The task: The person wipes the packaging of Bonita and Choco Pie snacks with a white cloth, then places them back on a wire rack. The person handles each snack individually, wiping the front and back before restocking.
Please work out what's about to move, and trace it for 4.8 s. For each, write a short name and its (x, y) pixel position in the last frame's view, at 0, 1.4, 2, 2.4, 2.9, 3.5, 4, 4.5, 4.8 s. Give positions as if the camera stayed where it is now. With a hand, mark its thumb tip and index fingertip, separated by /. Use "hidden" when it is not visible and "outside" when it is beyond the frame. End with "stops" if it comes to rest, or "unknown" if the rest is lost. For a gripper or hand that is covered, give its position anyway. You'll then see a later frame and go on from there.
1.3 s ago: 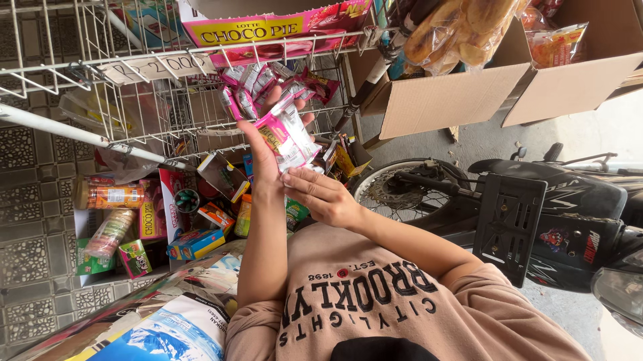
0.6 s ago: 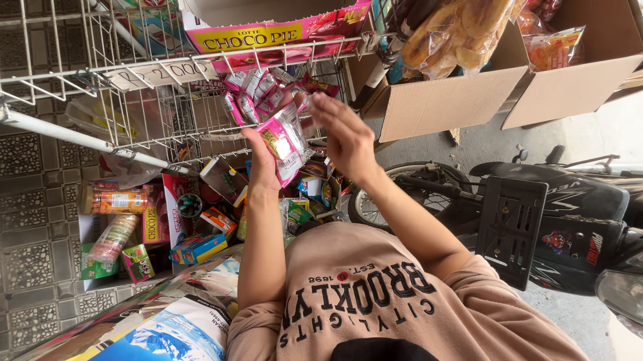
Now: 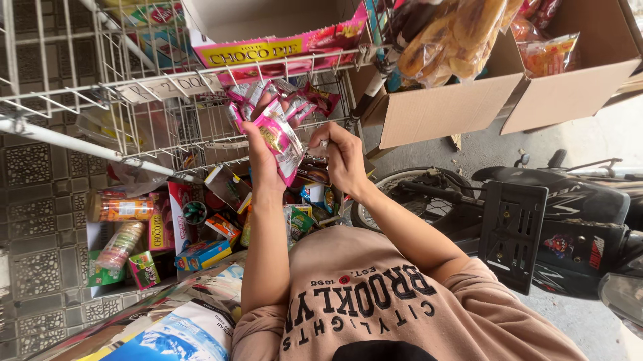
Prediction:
pink Choco Pie snack packet: (278, 138) (237, 18) (235, 28) stops
pink Choco Pie snack packet: hidden hidden hidden hidden hidden hidden (278, 111) (282, 133) (288, 146)
small white cloth: (318, 149) hidden hidden hidden (295, 59) (287, 109) (292, 111) (299, 113) (315, 117)
left hand: (243, 127)/(268, 97) (242, 62)/(243, 54) (240, 49)/(241, 47) (241, 42)/(240, 39) (251, 77)/(245, 68) (270, 123)/(265, 118) (285, 138)/(281, 131) (283, 140)/(262, 120) (288, 148)/(287, 132)
right hand: (329, 147)/(312, 141) (246, 33)/(249, 11) (240, 38)/(254, 27) (251, 19)/(250, 2) (276, 65)/(283, 56) (284, 118)/(281, 102) (284, 130)/(275, 119) (288, 119)/(285, 111) (301, 124)/(302, 122)

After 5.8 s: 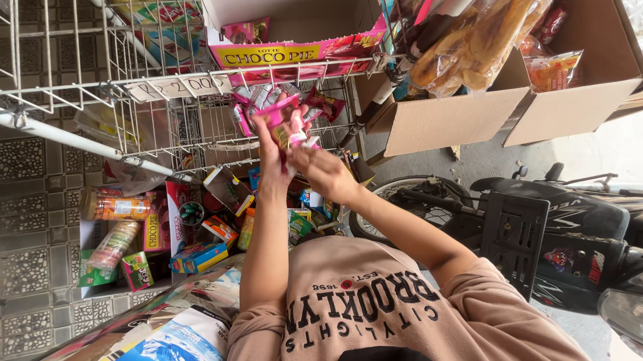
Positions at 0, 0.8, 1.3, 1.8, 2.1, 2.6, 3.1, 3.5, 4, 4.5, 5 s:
pink Choco Pie snack packet: (286, 131) (288, 129) (291, 142) (294, 133) (297, 135) (304, 145) (298, 144) (296, 135) (295, 134) (283, 126) (308, 120)
small white cloth: (299, 143) (288, 152) (307, 152) (325, 151) (327, 121) (319, 117) (308, 131) (319, 168) (292, 164) (332, 147) (342, 148)
left hand: (250, 118)/(282, 95) (255, 112)/(282, 91) (265, 115)/(293, 97) (262, 113)/(288, 96) (310, 138)/(310, 104) (318, 152)/(318, 126) (286, 115)/(302, 113) (271, 110)/(291, 105) (258, 112)/(293, 111) (245, 113)/(274, 99) (280, 114)/(275, 104)
right hand: (304, 169)/(289, 159) (299, 166)/(289, 151) (299, 136)/(283, 120) (310, 176)/(294, 159) (341, 139)/(326, 127) (338, 126)/(318, 116) (325, 155)/(308, 139) (334, 170)/(317, 159) (308, 178)/(289, 166) (336, 149)/(328, 137) (327, 146)/(327, 130)

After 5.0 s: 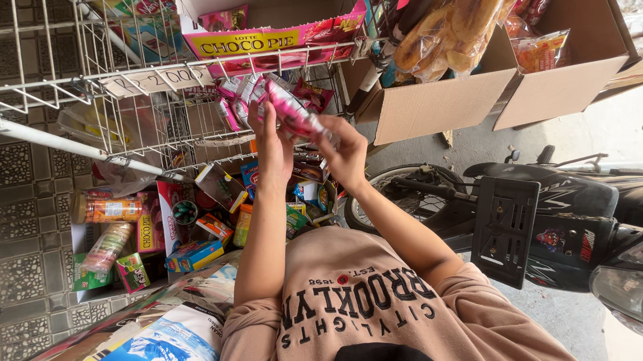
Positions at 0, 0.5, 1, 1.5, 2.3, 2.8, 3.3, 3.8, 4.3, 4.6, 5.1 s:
pink Choco Pie snack packet: (293, 113) (284, 126) (285, 131) (275, 123) (274, 94) outside (218, 4) (214, 2) (217, 6) (223, 24) (223, 24)
small white cloth: (330, 139) (305, 133) (300, 141) (320, 169) (324, 95) outside outside outside outside (275, 11) (305, 123)
left hand: (264, 109)/(259, 99) (245, 115)/(279, 89) (246, 113)/(278, 86) (230, 112)/(252, 85) (233, 102)/(266, 85) (254, 53)/(234, 17) (252, 70)/(244, 41) (228, 27)/(232, 23) (237, 29)/(239, 20) (240, 53)/(237, 33) (282, 122)/(278, 115)
right hand: (314, 138)/(313, 123) (313, 139)/(301, 130) (306, 159)/(288, 147) (330, 167)/(316, 166) (310, 92)/(297, 75) outside outside outside (229, 1)/outside (258, 19)/(248, 8) (290, 130)/(286, 126)

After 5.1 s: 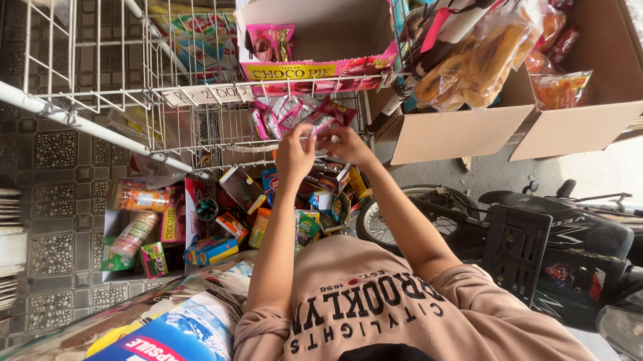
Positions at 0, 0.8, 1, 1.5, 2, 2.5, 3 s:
pink Choco Pie snack packet: hidden hidden hidden (311, 130) (324, 160) (324, 171) (325, 180)
small white cloth: (335, 138) (330, 137) (328, 136) (326, 135) (361, 137) (308, 180) (357, 152)
left hand: (313, 136)/(310, 129) (314, 152)/(311, 145) (316, 150)/(313, 144) (317, 153)/(288, 131) (322, 160)/(324, 144) (299, 172)/(322, 153) (294, 176)/(322, 157)
right hand: (320, 144)/(316, 139) (314, 133)/(306, 123) (315, 131)/(308, 127) (316, 132)/(315, 128) (348, 133)/(349, 132) (322, 185)/(308, 170) (368, 163)/(354, 143)

